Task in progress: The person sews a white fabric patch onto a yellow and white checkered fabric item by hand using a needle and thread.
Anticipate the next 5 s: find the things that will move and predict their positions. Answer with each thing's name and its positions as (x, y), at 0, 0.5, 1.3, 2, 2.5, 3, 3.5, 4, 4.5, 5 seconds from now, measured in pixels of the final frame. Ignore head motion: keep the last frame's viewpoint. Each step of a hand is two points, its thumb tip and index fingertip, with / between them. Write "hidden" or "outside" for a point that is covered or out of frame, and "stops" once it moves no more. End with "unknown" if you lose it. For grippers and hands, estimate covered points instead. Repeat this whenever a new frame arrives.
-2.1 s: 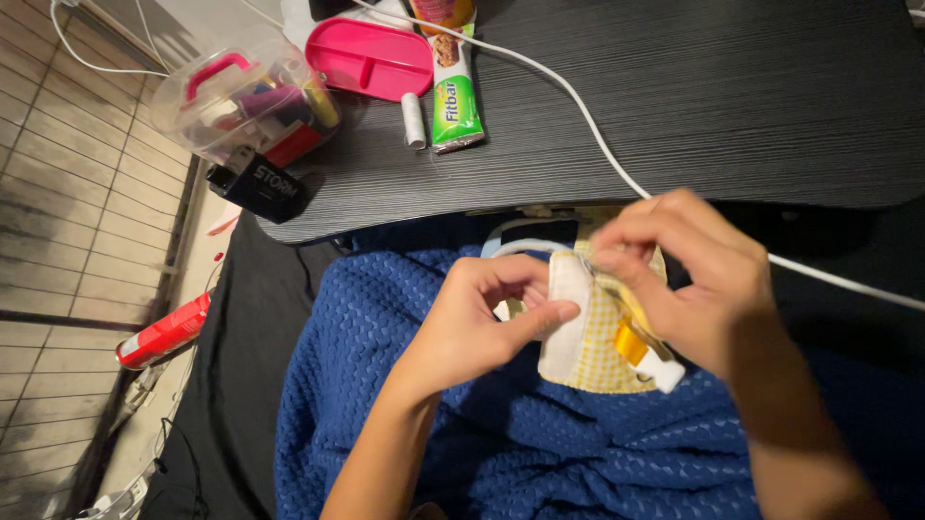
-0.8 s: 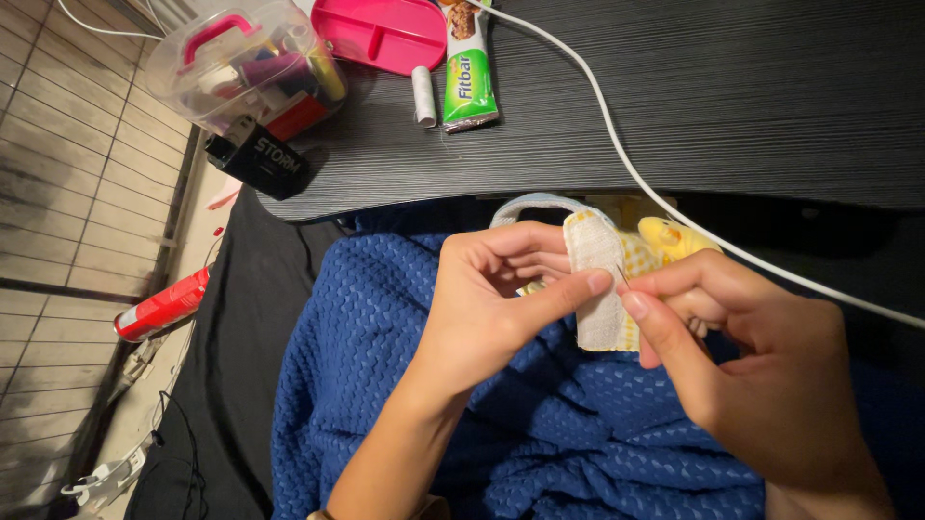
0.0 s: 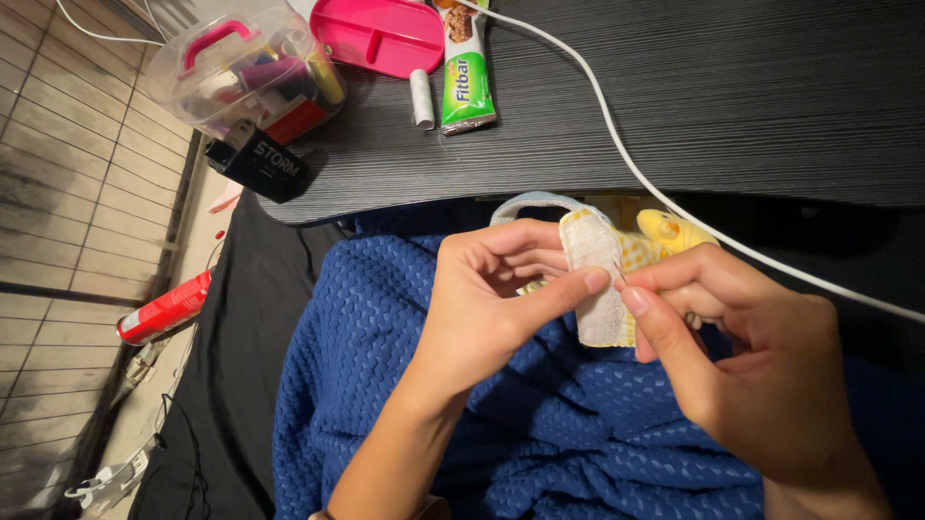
yellow checkered fabric item with white patch: (613, 270) (616, 266) (617, 266) (620, 266) (622, 264) (627, 257) (619, 265) (606, 268) (617, 262) (623, 255)
sewing needle with white thread: (620, 273) (623, 272) (626, 274) (628, 275) (631, 274) (624, 279) (618, 283) (607, 291) (618, 290) (621, 285)
left hand: (595, 282)/(595, 245) (600, 281)/(598, 244) (601, 284)/(598, 241) (604, 284)/(602, 241) (609, 283)/(607, 239) (617, 288)/(618, 244) (597, 286)/(601, 254) (582, 252)/(593, 255) (589, 247)/(601, 254) (601, 245)/(598, 261)
right hand: (633, 299)/(629, 298) (633, 294)/(631, 299) (637, 301)/(635, 301) (638, 302)/(635, 303) (640, 298)/(637, 305) (638, 289)/(640, 294) (629, 312)/(620, 296) (613, 324)/(607, 296) (612, 318)/(622, 297) (612, 312)/(632, 286)

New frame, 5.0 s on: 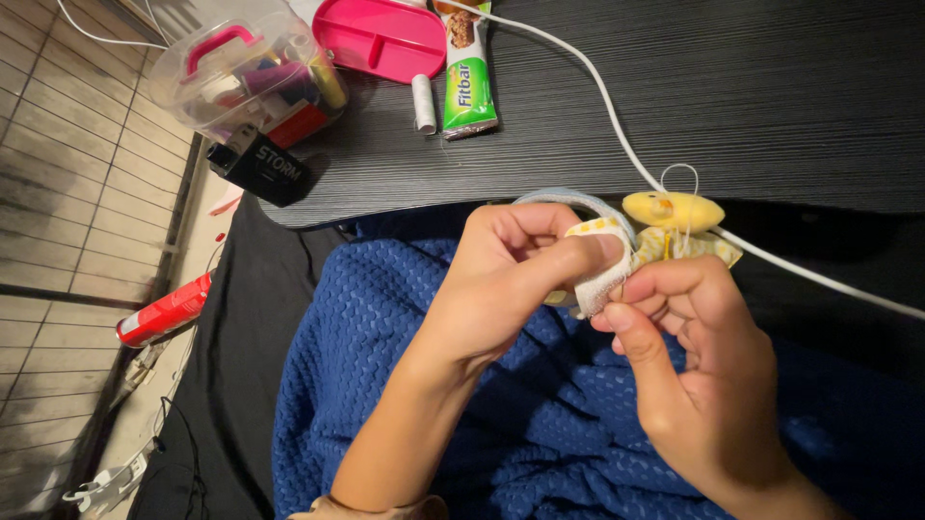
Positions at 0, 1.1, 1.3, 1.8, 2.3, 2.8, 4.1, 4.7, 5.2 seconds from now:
yellow checkered fabric item with white patch: (624, 257) (641, 266) (634, 255) (632, 241) (639, 276) (649, 297) (623, 301) (621, 293) (626, 279)
left hand: (603, 247)/(599, 263) (637, 255)/(622, 278) (624, 236)/(640, 247) (615, 256)/(622, 225) (617, 278)/(621, 254) (618, 297)/(615, 281) (600, 279)/(602, 268) (594, 277)/(601, 253) (599, 269)/(606, 242)
right hand: (614, 314)/(634, 288) (641, 303)/(657, 288) (641, 285)/(654, 265) (634, 280)/(639, 274) (684, 249)/(665, 232) (846, 205)/(796, 219) (713, 210)/(730, 212) (791, 187)/(771, 177) (671, 312)/(654, 298)

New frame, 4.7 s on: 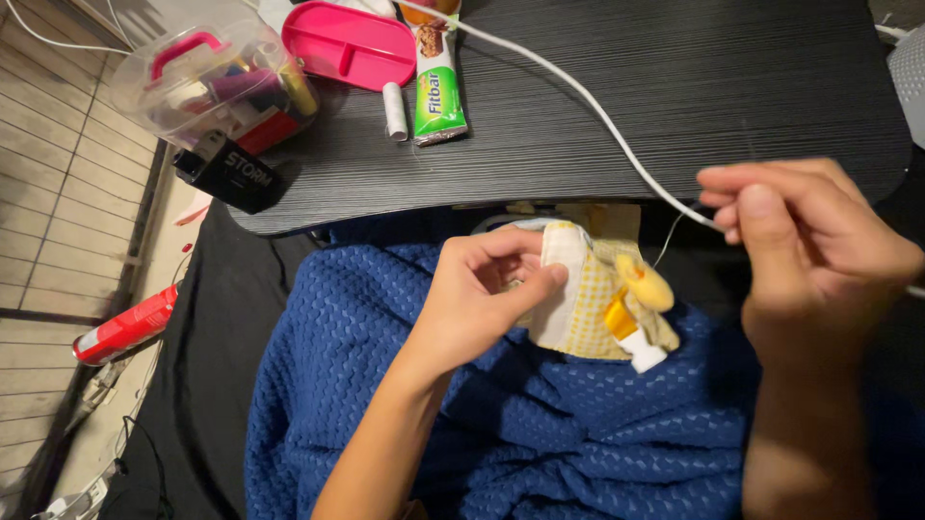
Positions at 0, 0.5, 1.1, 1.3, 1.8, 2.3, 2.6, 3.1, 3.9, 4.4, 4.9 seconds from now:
yellow checkered fabric item with white patch: (590, 290) (593, 276) (591, 269) (593, 268) (594, 265) (594, 266) (594, 265) (596, 260) (606, 251) (594, 253) (597, 254)
left hand: (564, 276)/(570, 253) (567, 267)/(574, 242) (574, 275)/(579, 241) (576, 277)/(581, 247) (576, 276)/(580, 246) (575, 278)/(580, 245) (575, 279)/(580, 246) (576, 279)/(582, 241) (588, 284)/(595, 243) (570, 247)/(582, 245) (570, 245)/(579, 259)
right hand: (737, 188)/(719, 179) (634, 305)/(618, 293) (619, 306)/(603, 301) (620, 306)/(604, 303) (618, 304)/(604, 301) (618, 305)/(604, 300) (618, 305)/(604, 300) (619, 302)/(600, 302) (618, 285)/(604, 294) (591, 300)/(584, 291) (594, 307)/(588, 291)

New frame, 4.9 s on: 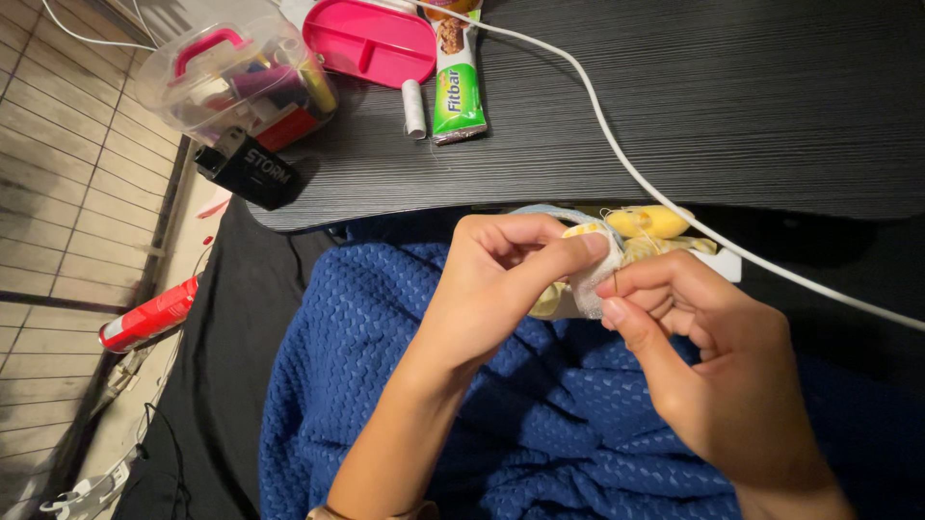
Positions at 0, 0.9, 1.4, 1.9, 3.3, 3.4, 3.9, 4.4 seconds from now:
yellow checkered fabric item with white patch: (616, 256) (622, 249) (632, 249) (633, 247) (607, 255) (590, 253) (585, 265) (613, 290)
left hand: (587, 247)/(596, 261) (598, 244)/(593, 263) (616, 246)/(590, 270) (617, 249)/(608, 262) (583, 238)/(585, 221) (558, 226)/(560, 213) (555, 233)/(557, 218) (597, 265)/(597, 239)
right hand: (611, 311)/(605, 294) (608, 310)/(618, 291) (621, 305)/(628, 291) (624, 296)/(633, 283) (636, 284)/(636, 279) (665, 282)/(670, 273) (792, 242)/(809, 205) (629, 251)/(626, 228)

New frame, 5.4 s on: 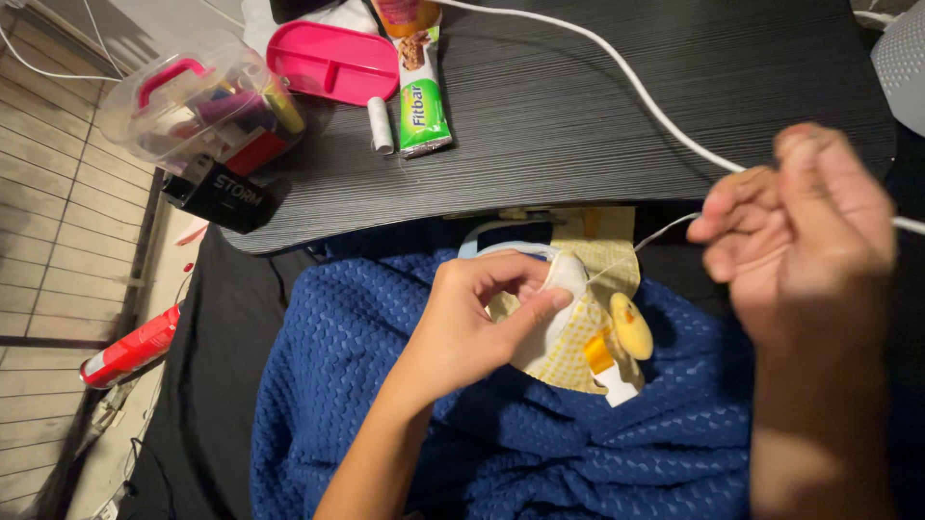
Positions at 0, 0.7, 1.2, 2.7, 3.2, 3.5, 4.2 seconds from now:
yellow checkered fabric item with white patch: (578, 321) (567, 323) (568, 316) (569, 299) (569, 307) (569, 310) (586, 322)
left hand: (565, 299)/(562, 288) (556, 302)/(557, 289) (554, 293)/(555, 277) (546, 268)/(547, 253) (551, 281)/(552, 263) (552, 287)/(553, 270) (570, 301)/(573, 280)
right hand: (811, 147)/(781, 151) (776, 150)/(763, 159) (609, 267)/(607, 237) (619, 249)/(614, 225) (620, 252)/(639, 234) (650, 216)/(692, 218) (761, 129)/(808, 135)

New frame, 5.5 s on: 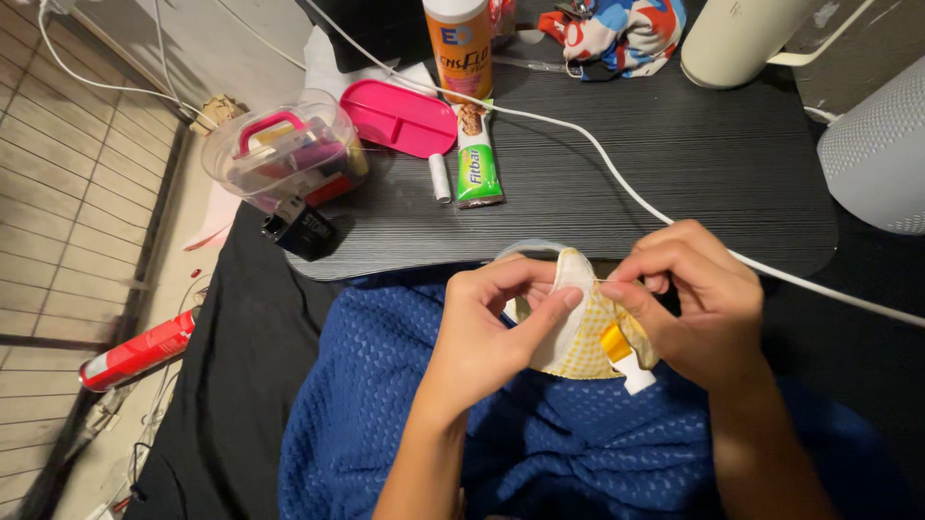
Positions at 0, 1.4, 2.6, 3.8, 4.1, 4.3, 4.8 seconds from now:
yellow checkered fabric item with white patch: (582, 321) (553, 303) (559, 309) (552, 308) (557, 313) (559, 317) (561, 320)
left hand: (574, 297)/(576, 279) (546, 283)/(544, 268) (545, 296)/(544, 277) (539, 289)/(538, 272) (543, 297)/(542, 277) (546, 302)/(545, 282) (552, 309)/(552, 289)
right hand: (607, 282)/(622, 270) (561, 285)/(571, 270) (612, 220)/(624, 216) (583, 316)/(592, 307) (574, 289)/(579, 266) (578, 274)/(589, 266) (615, 210)/(629, 218)

